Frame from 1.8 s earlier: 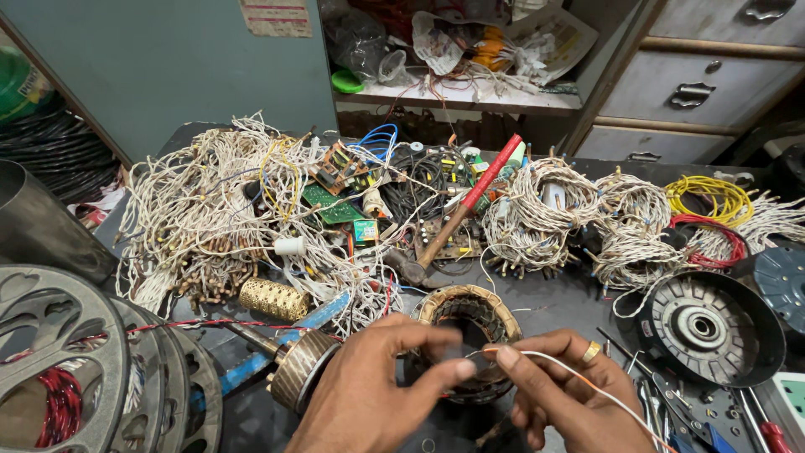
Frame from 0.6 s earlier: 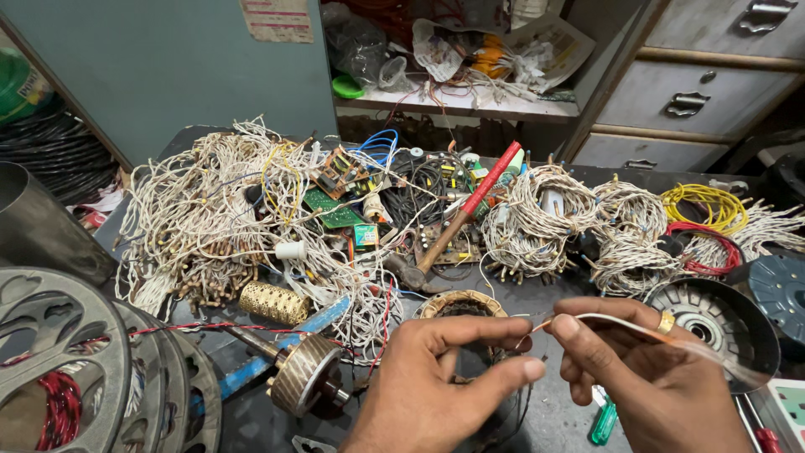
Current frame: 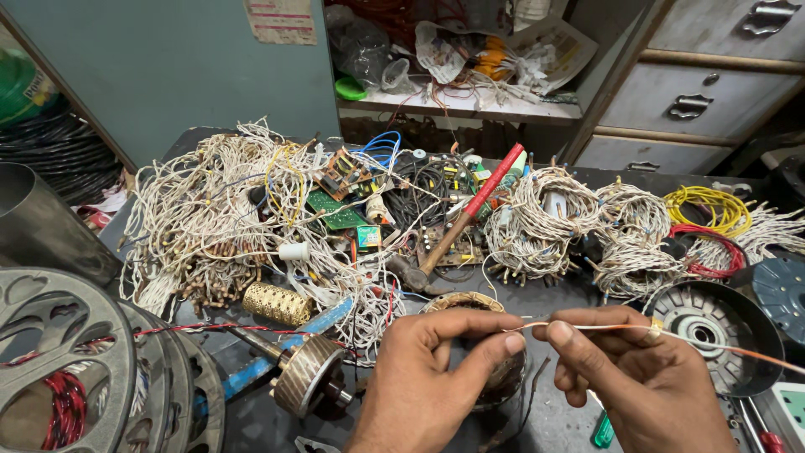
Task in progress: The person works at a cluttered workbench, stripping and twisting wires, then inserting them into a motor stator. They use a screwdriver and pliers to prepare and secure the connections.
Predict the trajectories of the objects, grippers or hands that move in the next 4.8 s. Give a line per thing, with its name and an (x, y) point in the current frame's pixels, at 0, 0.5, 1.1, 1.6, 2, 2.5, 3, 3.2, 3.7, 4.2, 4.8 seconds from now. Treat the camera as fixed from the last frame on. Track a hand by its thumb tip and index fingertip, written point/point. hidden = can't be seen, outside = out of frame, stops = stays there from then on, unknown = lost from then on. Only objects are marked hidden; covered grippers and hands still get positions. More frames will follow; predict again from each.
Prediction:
white and orange twisted wire: (659, 332) (622, 362) (614, 369) (642, 367) (649, 373) (654, 347) (676, 317) (694, 316) (634, 354) stops
left hand: (512, 345)/(514, 330) (509, 335)/(516, 321) (491, 328)/(505, 320) (504, 349)/(505, 305) (506, 344)/(490, 277) (511, 347)/(492, 273) (511, 346)/(499, 280) (498, 335)/(492, 280) (490, 329)/(484, 286) (515, 357)/(515, 308) (480, 387)/(477, 372)
right hand: (567, 337)/(560, 328) (554, 345)/(552, 334) (538, 354)/(540, 341) (555, 338)/(553, 341) (557, 335)/(552, 350) (573, 328)/(564, 366) (618, 309)/(647, 369) (625, 325)/(658, 378) (666, 410)/(736, 422) (491, 396)/(489, 349) (534, 361)/(527, 345)

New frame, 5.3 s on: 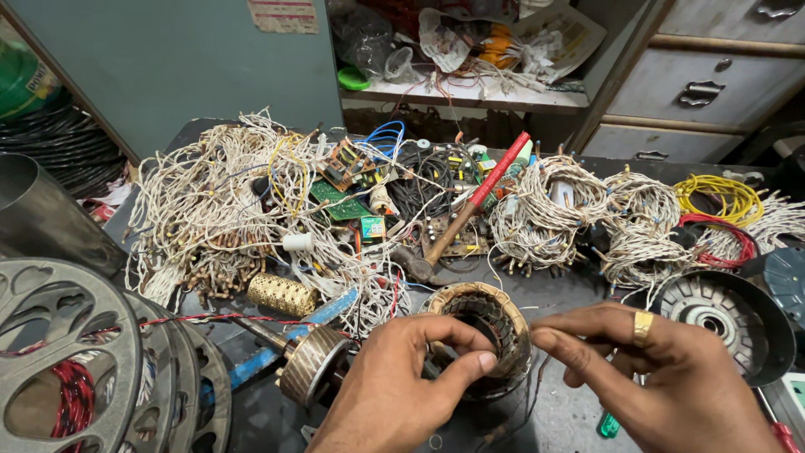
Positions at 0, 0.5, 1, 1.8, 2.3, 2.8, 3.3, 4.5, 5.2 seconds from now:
left hand: (483, 366)/(478, 354) (456, 341)/(457, 341) (463, 341)/(469, 345) (451, 337)/(447, 327) (450, 358)/(435, 352) (442, 360)/(452, 349) (447, 367)/(457, 338) (460, 352)/(455, 333) (495, 356)/(491, 352)
right hand: (560, 350)/(546, 331) (512, 392)/(503, 374) (479, 404)/(472, 380) (513, 369)/(518, 356) (533, 351)/(535, 337) (503, 391)/(505, 376) (493, 409)/(495, 399) (542, 347)/(546, 331) (568, 320)/(564, 308)

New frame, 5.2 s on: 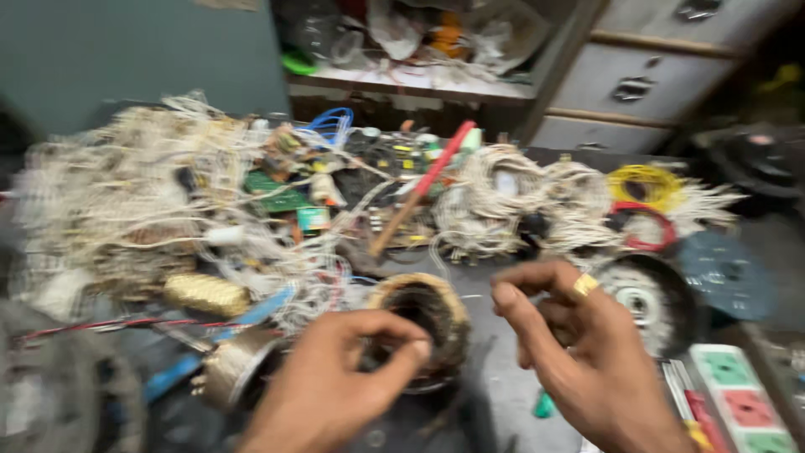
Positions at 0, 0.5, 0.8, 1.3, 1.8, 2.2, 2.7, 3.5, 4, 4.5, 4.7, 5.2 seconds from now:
red-handled pliers: hidden hidden hidden hidden outside hidden hidden (542, 396) (459, 336) (441, 332) (445, 334) (445, 339)
left hand: (433, 347)/(432, 344) (429, 335)/(425, 330) (418, 338)/(414, 333) (417, 339)/(412, 339) (421, 338)/(411, 331) (408, 333)/(406, 322) (400, 316)/(397, 310) (390, 300)/(391, 297) (396, 297)/(395, 292) stops
right hand: (506, 308)/(503, 296) (611, 348)/(624, 347) (615, 404)/(638, 380) (616, 426)/(638, 375) (512, 421)/(530, 376) (533, 421)/(546, 369) (552, 418)/(561, 359) (588, 420)/(587, 343) (547, 381)/(517, 293) (521, 375)/(508, 300) (526, 369)/(513, 305) (513, 369)/(518, 340)

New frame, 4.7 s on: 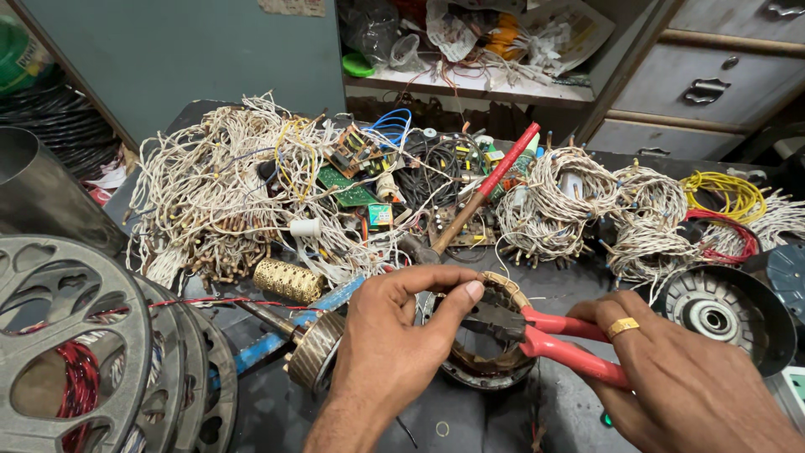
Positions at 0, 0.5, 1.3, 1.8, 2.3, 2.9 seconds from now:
round motor stator: (483, 331) (483, 331) (483, 331) (483, 331) (481, 332) (519, 334)
left hand: (473, 292)/(472, 280) (474, 297)/(470, 285) (420, 318)/(403, 310) (409, 333)/(398, 322) (411, 309)/(393, 299) (430, 333)/(411, 316)
right hand: (595, 377)/(581, 310) (581, 376)/(587, 347) (585, 420)/(592, 381) (575, 402)/(594, 374) (519, 339)/(532, 337) (557, 335)/(555, 335)

